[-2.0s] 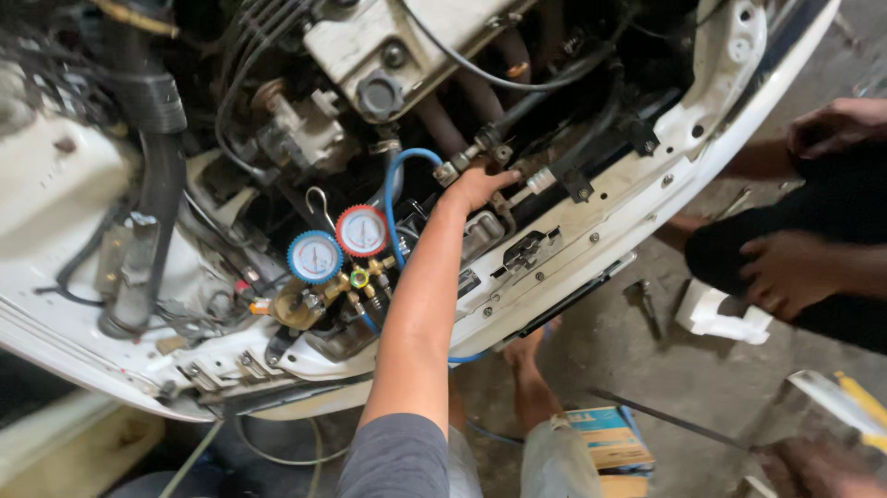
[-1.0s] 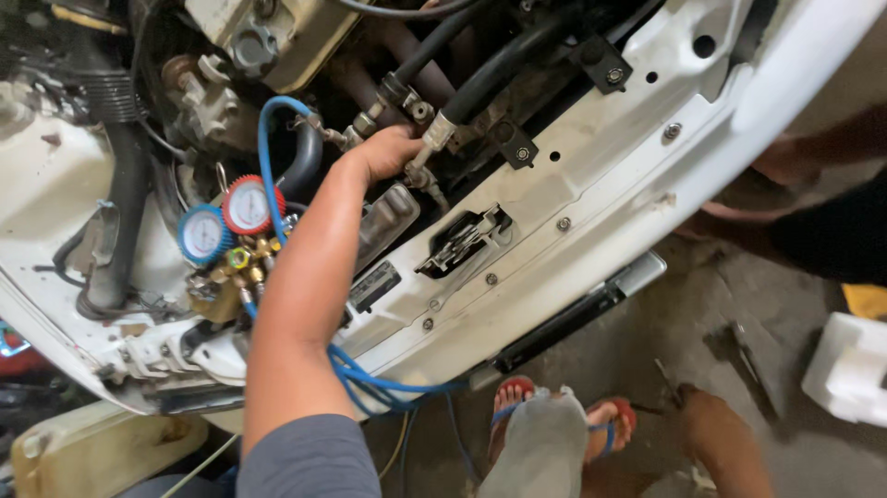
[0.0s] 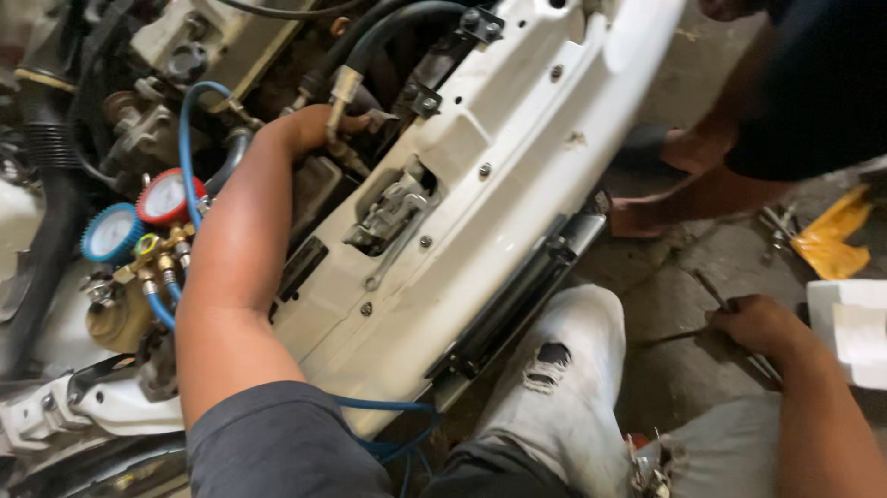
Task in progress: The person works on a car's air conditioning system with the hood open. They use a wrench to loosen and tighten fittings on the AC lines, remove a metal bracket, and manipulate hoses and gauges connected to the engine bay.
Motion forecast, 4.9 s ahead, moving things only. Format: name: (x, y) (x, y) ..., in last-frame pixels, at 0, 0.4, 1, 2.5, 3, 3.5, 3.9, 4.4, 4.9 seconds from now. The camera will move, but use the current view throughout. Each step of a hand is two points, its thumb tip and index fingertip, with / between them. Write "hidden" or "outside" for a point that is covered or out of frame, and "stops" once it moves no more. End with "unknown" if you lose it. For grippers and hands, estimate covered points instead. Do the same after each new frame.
T-handle socket wrench: (693, 333) (715, 323) (630, 122) (325, 42) (301, 26) (270, 8) outside (237, 9) (274, 28)
left hand: (371, 122)/(369, 135) (378, 116)/(379, 128) (401, 79)/(417, 87) (412, 77)/(435, 93) (396, 89)/(428, 129) (392, 103)/(415, 150) (407, 154)/(410, 172) (418, 152)/(421, 166) (417, 157)/(419, 172)
right hand: (708, 316)/(721, 327) (729, 309)/(748, 308) (692, 29)/(698, 16) outside unknown

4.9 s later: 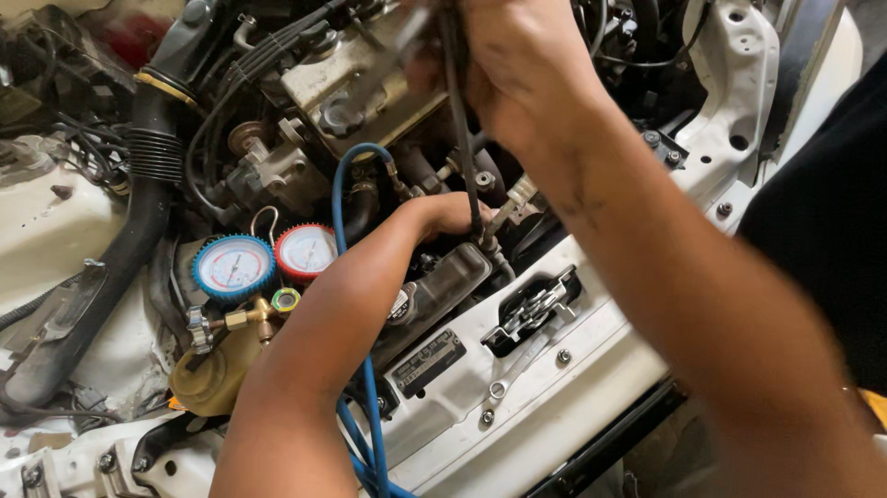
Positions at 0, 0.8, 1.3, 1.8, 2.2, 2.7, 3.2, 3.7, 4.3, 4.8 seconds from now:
T-handle socket wrench: (457, 111) (482, 112) (405, 233) (518, 127) (506, 108) (470, 127) (405, 172) (335, 267) (490, 156) (506, 102)
right hand: outside outside/(448, 4) (382, 211)/(325, 205) (473, 80)/(463, 100) outside outside/(436, 48) (418, 184)/(459, 151) (351, 241)/(355, 230) (501, 70)/(488, 77) (506, 123)/(476, 101)

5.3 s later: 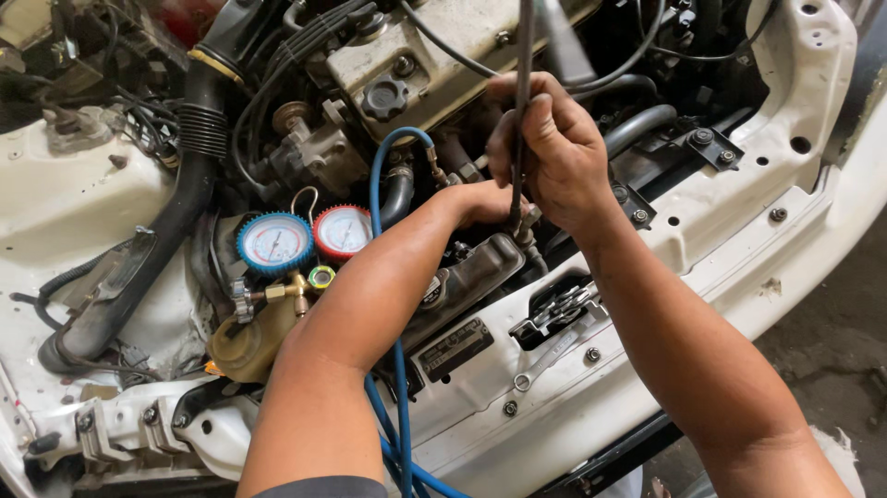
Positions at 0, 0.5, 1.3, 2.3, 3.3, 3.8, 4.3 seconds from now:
T-handle socket wrench: (523, 97) (519, 100) (516, 84) (517, 91) (566, 70) (599, 84) hidden
right hand: (544, 105)/(499, 91) (538, 87)/(507, 112) (514, 89)/(509, 92) (524, 89)/(522, 92) (569, 70)/(538, 83) (672, 35)/(589, 55) outside

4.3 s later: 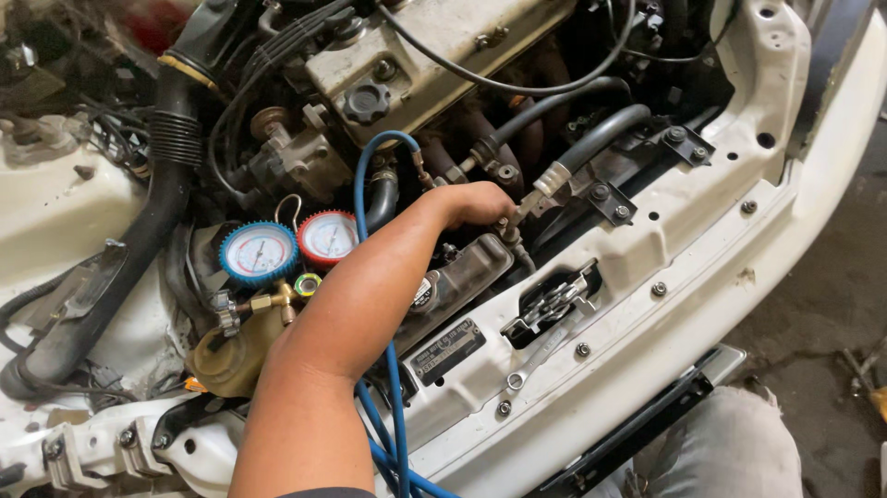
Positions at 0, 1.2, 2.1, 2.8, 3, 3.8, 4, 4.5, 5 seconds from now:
left hand: (509, 221)/(506, 224) (532, 145)/(545, 194) (519, 142)/(529, 190) (515, 140)/(534, 189) (521, 139)/(529, 203) (518, 139)/(534, 192) (519, 140)/(531, 193) (516, 143)/(521, 204) (521, 143)/(534, 191)
right hand: outside/(862, 313) (498, 215)/(508, 198) (497, 220)/(509, 208) (508, 219)/(508, 213) (494, 217)/(507, 210) (503, 221)/(510, 210) (492, 215)/(507, 201) (497, 219)/(503, 205) (497, 216)/(500, 205)

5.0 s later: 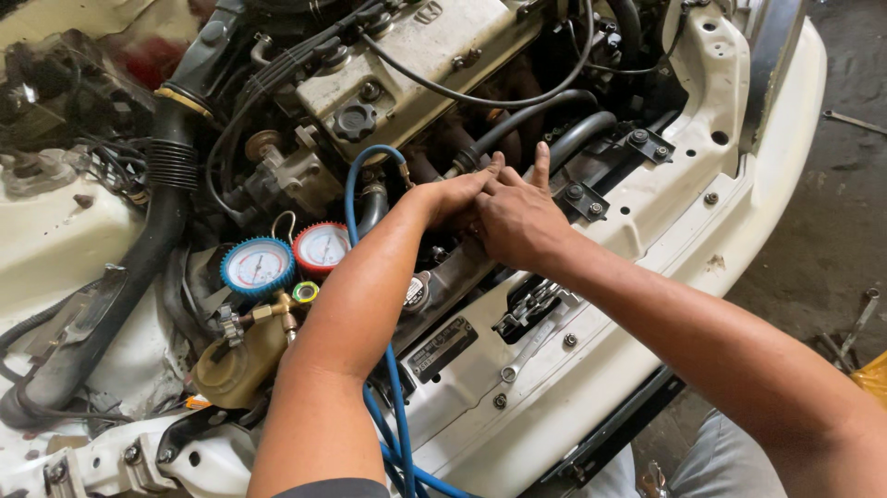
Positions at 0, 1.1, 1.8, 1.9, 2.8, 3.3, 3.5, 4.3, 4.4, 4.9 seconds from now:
small dark metal bracket: hidden hidden (462, 215) (460, 217) (456, 212) (744, 246) (810, 258) (762, 296) (741, 322) (691, 382)
long metal bolt: hidden hidden hidden hidden (816, 422) (831, 310) (857, 319) (799, 365) (768, 383) (712, 391)
left hand: (501, 155)/(517, 200) (497, 160)/(507, 233) (459, 231)/(478, 221) (462, 236)/(477, 219) (455, 223)/(447, 214) (746, 275)/(739, 271) (816, 287)/(802, 281) (778, 316)/(782, 304) (742, 329)/(744, 315) (702, 392)/(698, 380)
right hand: (484, 225)/(486, 214) (570, 203)/(561, 194) (747, 413)/(735, 408) (747, 410)/(735, 403) (796, 403)/(786, 402) (855, 358)/outside (885, 352)/outside (803, 364)/(791, 353) (766, 377)/(758, 369) (713, 389)/(716, 387)

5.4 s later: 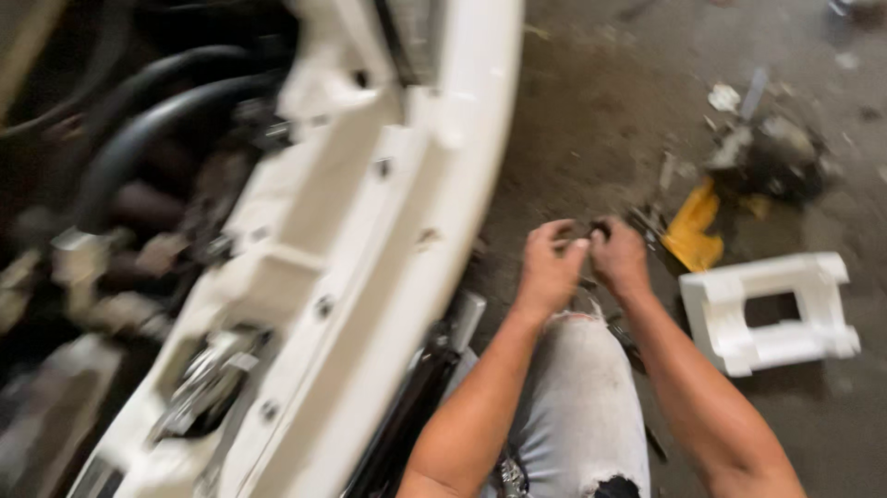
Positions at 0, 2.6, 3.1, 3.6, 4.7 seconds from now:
black AC hose with metal end fitting: (80, 257) hidden (156, 244) (220, 128) (248, 105)
left hand: (583, 241)/(570, 222) (153, 276)/(181, 247) (140, 269)/(179, 266) (94, 259)/(146, 233) (184, 247)/(213, 235)

